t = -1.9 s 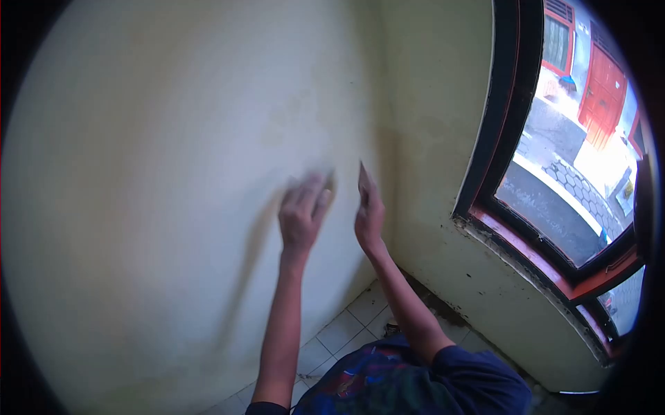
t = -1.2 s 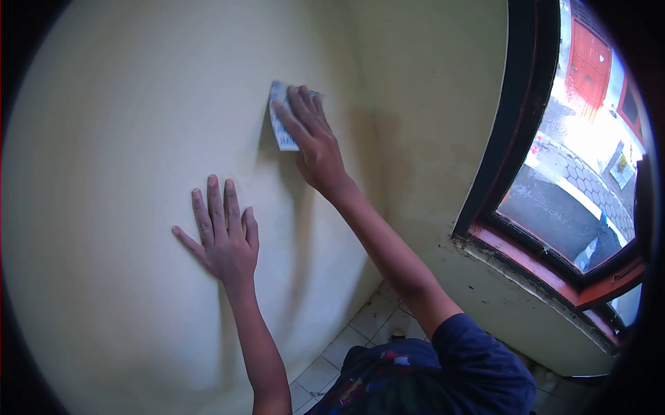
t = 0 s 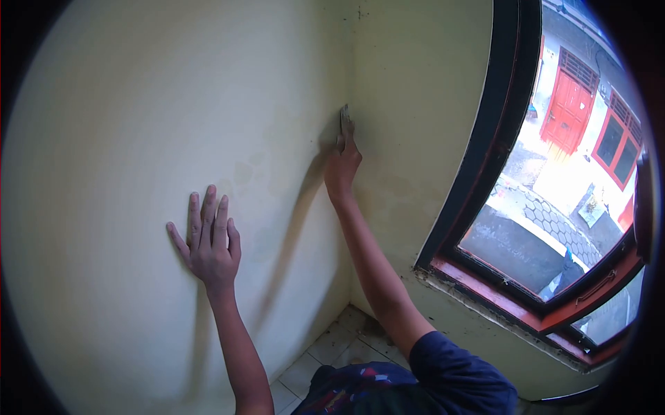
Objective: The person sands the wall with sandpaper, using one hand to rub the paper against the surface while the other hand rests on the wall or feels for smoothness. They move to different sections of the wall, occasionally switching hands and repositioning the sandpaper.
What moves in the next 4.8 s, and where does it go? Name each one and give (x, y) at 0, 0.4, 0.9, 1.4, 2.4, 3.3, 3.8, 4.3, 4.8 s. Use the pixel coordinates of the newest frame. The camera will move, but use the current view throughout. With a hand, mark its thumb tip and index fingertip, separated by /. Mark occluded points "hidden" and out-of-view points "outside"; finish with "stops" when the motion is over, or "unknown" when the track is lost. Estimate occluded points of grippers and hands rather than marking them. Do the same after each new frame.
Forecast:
sheet of sandpaper, maroon with printed back: (343, 127) (311, 139) (300, 113) (345, 147) (365, 288) (367, 285) (359, 283) (357, 293) (351, 300)
left hand: (225, 219)/(223, 197) (224, 216)/(228, 193) (223, 218)/(228, 197) (229, 219)/(232, 201) (376, 280)/(378, 272) (355, 282)/(356, 276) (348, 282)/(346, 275) (346, 292)/(345, 285) (340, 301)/(338, 295)
right hand: (319, 156)/(325, 124) (329, 153)/(318, 123) (312, 136)/(297, 99) (351, 159)/(346, 134) (364, 302)/(356, 290) (377, 275)/(379, 261) (353, 74)/(348, 51) (322, 12)/(340, 33) (344, 4)/outside

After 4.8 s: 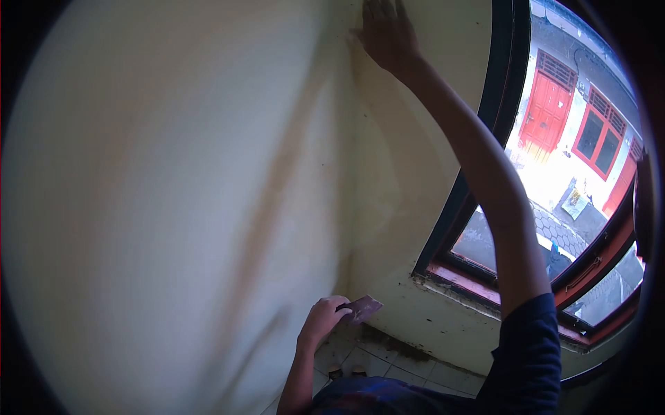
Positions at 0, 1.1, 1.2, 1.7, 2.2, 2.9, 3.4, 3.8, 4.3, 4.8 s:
sheet of sandpaper, maroon with printed back: (361, 308) (362, 297) (361, 298) (359, 298) (356, 298) (356, 300) (366, 279) (411, 196) (370, 184) (355, 191)
left hand: (351, 310)/(348, 305) (352, 299)/(349, 293) (350, 296)/(347, 291) (347, 298)/(344, 292) (345, 298)/(342, 292) (347, 301)/(343, 295) (351, 279)/(348, 274) (393, 196)/(391, 191) (352, 187)/(348, 184) (336, 196)/(335, 193)
right hand: (354, 37)/(369, 18) (343, 137)/(347, 127) (352, 162)/(353, 161) (355, 132)/(364, 129) (374, 43)/(368, 32) (406, 96)/(398, 69) (456, 96)/(451, 67) (490, 76)/(495, 45) (442, 103)/(431, 81) (396, 106)/(384, 82)

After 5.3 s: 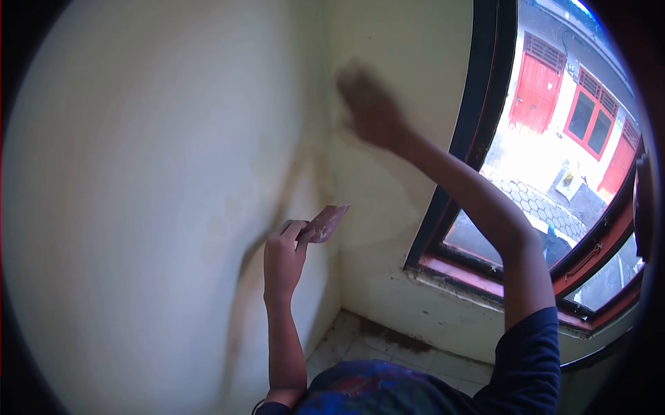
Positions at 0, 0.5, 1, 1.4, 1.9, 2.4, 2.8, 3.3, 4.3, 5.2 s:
sheet of sandpaper, maroon with printed back: (325, 224) (325, 251) (330, 255) (327, 261) (320, 271) (324, 269) (325, 265) (324, 266) (326, 266) (333, 273)
left hand: (311, 233)/(309, 229) (312, 257)/(308, 254) (317, 262)/(310, 259) (315, 266)/(310, 264) (308, 274)/(306, 270) (311, 272)/(308, 268) (313, 268)/(309, 264) (313, 269)/(307, 267) (315, 269)/(309, 266) (337, 275)/(351, 268)
right hand: (347, 131)/(338, 108) (358, 219)/(357, 204) (365, 264)/(364, 261) (368, 254)/(361, 255) (366, 267)/(364, 276) (386, 303)/(377, 299) (363, 269)/(361, 272) (365, 266)/(356, 262) (345, 303)/(346, 285) (346, 273)/(340, 270)

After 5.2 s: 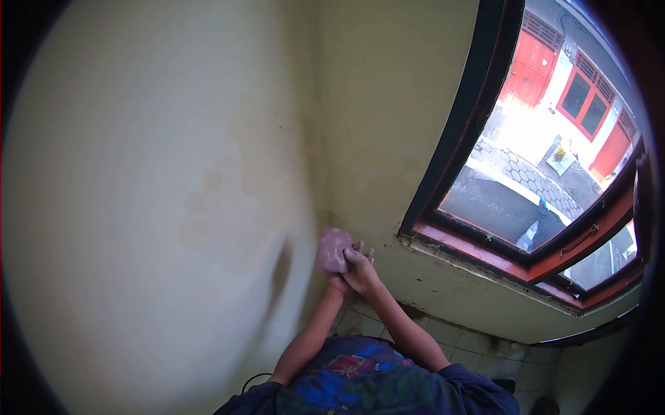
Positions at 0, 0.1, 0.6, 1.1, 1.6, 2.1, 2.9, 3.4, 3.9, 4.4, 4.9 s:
sheet of sandpaper, maroon with printed back: (334, 250) (335, 258) (418, 17) (386, 54) (377, 36) (404, 109) (479, 3) (439, 61) (410, 137) (393, 146) (377, 118)
left hand: (337, 251)/(351, 243) (345, 245)/(350, 235) (343, 172)/(356, 168) (311, 178)/(319, 172) (310, 178)/(316, 173) (329, 196)/(335, 192) (360, 204)/(366, 199) (357, 208)/(364, 204) (354, 213)/(359, 211) (334, 139)/(332, 136) (325, 101)/(321, 104)
right hand: (347, 250)/(340, 247) (353, 249)/(345, 246) (417, 35)/(410, 23) (385, 70)/(365, 50) (386, 52)/(362, 31) (412, 117)/(392, 104) (462, 41)/(446, 22) (444, 90)/(425, 74) (424, 147)/(411, 134) (402, 143)/(382, 134) (390, 119)/(368, 112)

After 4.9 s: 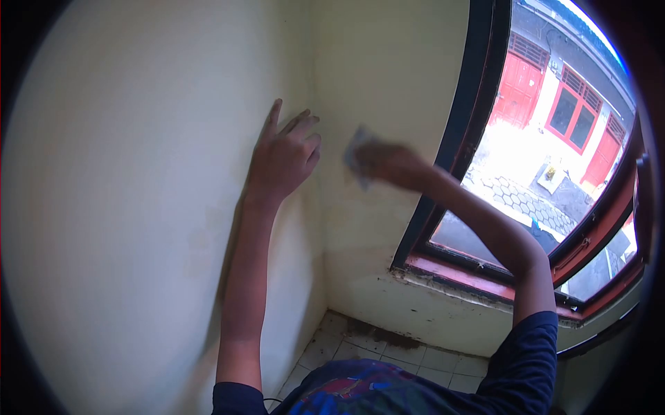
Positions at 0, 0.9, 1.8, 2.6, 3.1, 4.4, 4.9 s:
sheet of sandpaper, maroon with printed back: (366, 157) (415, 155) (426, 78) (405, 194) (400, 196) (393, 135) (386, 131)
right hand: (378, 158)/(357, 151) (430, 167)/(415, 158) (442, 103)/(422, 88) (413, 196)/(398, 189) (407, 199)/(392, 189) (405, 156)/(391, 142) (401, 154)/(386, 140)

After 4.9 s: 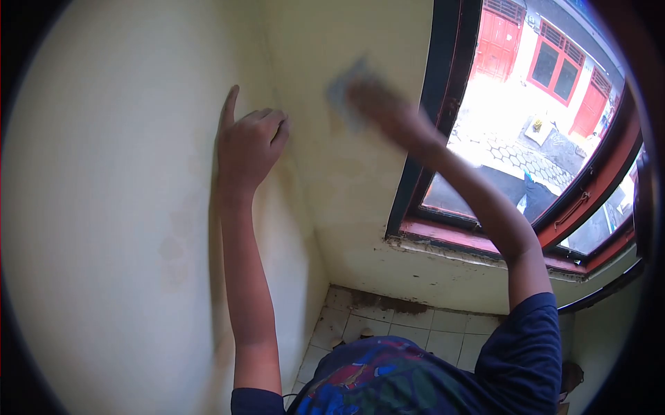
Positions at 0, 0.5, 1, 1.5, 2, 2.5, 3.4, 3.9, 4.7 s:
sheet of sandpaper, maroon with printed back: (356, 93) (370, 55) (363, 71) (367, 47) (342, 72) (315, 90) outside (316, 61) (308, 33)
right hand: (377, 116)/(357, 103) (377, 86)/(354, 70) (383, 97)/(359, 85) (372, 84)/(349, 62) (356, 104)/(334, 85) (333, 116)/(312, 101) (332, 38)/(306, 21) (321, 83)/(310, 65) (304, 64)/(302, 49)

